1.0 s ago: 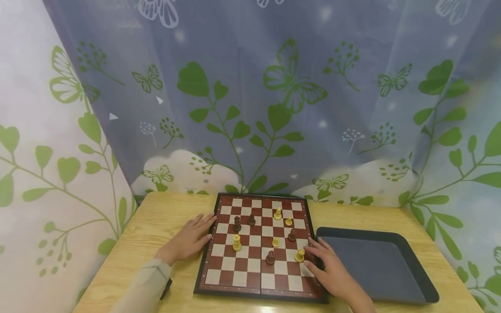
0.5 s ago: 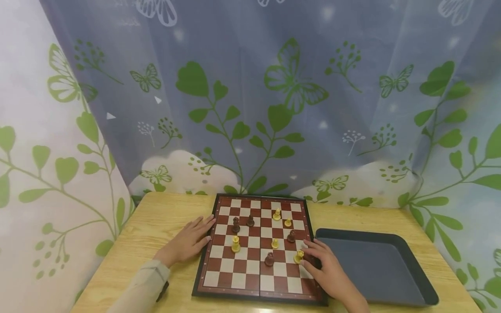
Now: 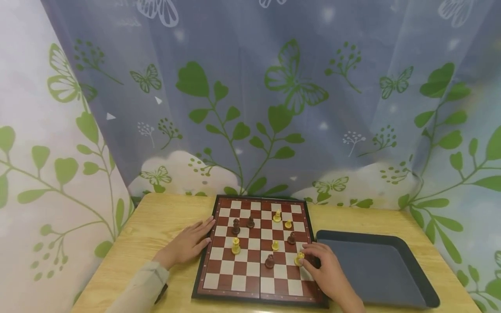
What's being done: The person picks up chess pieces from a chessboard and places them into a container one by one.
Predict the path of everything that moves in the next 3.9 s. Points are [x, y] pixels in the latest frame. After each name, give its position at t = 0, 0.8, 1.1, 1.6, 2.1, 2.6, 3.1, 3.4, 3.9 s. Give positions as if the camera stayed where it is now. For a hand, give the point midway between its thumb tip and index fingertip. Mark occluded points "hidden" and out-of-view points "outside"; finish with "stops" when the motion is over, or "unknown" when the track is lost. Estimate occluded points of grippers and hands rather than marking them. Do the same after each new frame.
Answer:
yellow chess rook: [299, 259] [299, 259] [298, 259] [302, 255] [319, 252] [337, 253] [348, 252] [352, 251] [359, 251]
right hand: [296, 251] [296, 251] [295, 251] [300, 247] [317, 244] [333, 247] [344, 246] [347, 246] [354, 244]

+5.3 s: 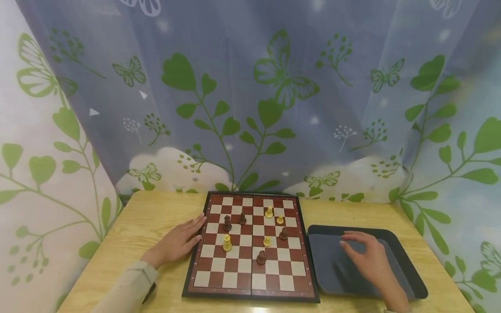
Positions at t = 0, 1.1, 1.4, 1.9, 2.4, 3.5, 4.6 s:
dark brown chess piece: [283, 234] [283, 234] [283, 234] [283, 235] [288, 231] [324, 250] [328, 251]
right hand: [335, 235] [283, 229] [282, 228] [282, 230] [287, 226] [320, 243] [324, 245]

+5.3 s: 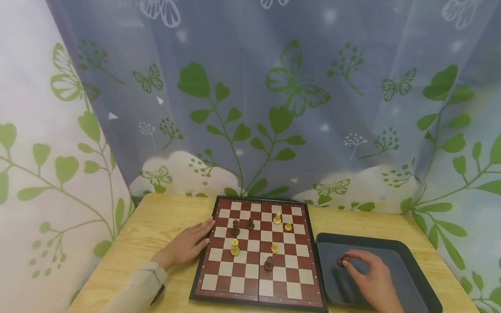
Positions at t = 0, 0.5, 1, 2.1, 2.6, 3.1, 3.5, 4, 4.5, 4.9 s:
dark brown chess piece: [343, 261] [354, 261] [363, 264] [370, 265] [374, 271] [379, 278] [384, 285] stops
right hand: [339, 253] [350, 254] [358, 255] [364, 256] [365, 252] [356, 250] [335, 252] [294, 257] [271, 257] [267, 257]

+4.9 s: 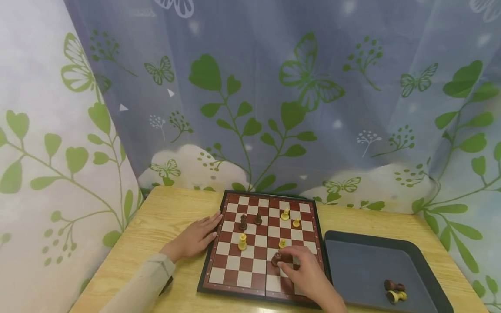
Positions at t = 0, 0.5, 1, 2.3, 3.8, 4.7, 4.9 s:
dark brown chess piece: [276, 260] [276, 260] [275, 261] [295, 256] [333, 267] [346, 263] [349, 261]
right hand: [275, 253] [272, 253] [271, 254] [290, 250] [328, 258] [341, 254] [344, 253]

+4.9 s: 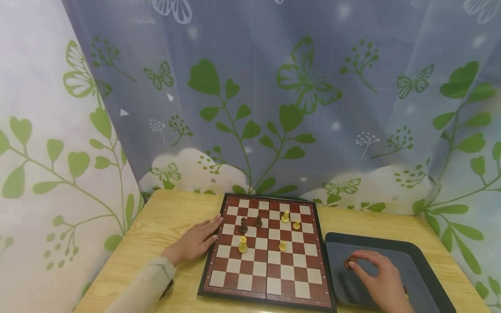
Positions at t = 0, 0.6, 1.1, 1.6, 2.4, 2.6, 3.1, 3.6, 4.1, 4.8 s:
dark brown chess piece: [349, 263] [360, 263] [371, 265] [376, 266] [381, 267] [385, 273] stops
right hand: [344, 254] [354, 254] [365, 255] [370, 256] [376, 256] [378, 255] [376, 252] [352, 252] [310, 251] [287, 243]

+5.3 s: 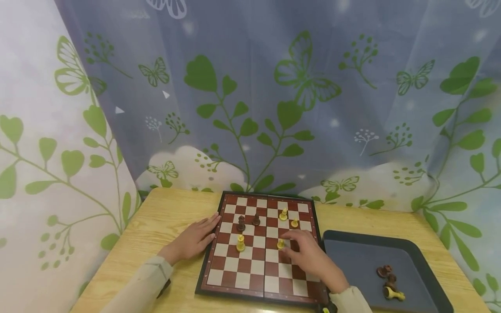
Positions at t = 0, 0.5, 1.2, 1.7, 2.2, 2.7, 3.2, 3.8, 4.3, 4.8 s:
yellow chess pawn: [281, 244] [281, 244] [280, 243] [284, 239] [301, 245] [326, 251] [342, 255] [358, 260] [366, 258] [374, 257]
right hand: [279, 238] [279, 239] [278, 238] [282, 235] [297, 240] [322, 245] [338, 249] [350, 254] [359, 252] [368, 252]

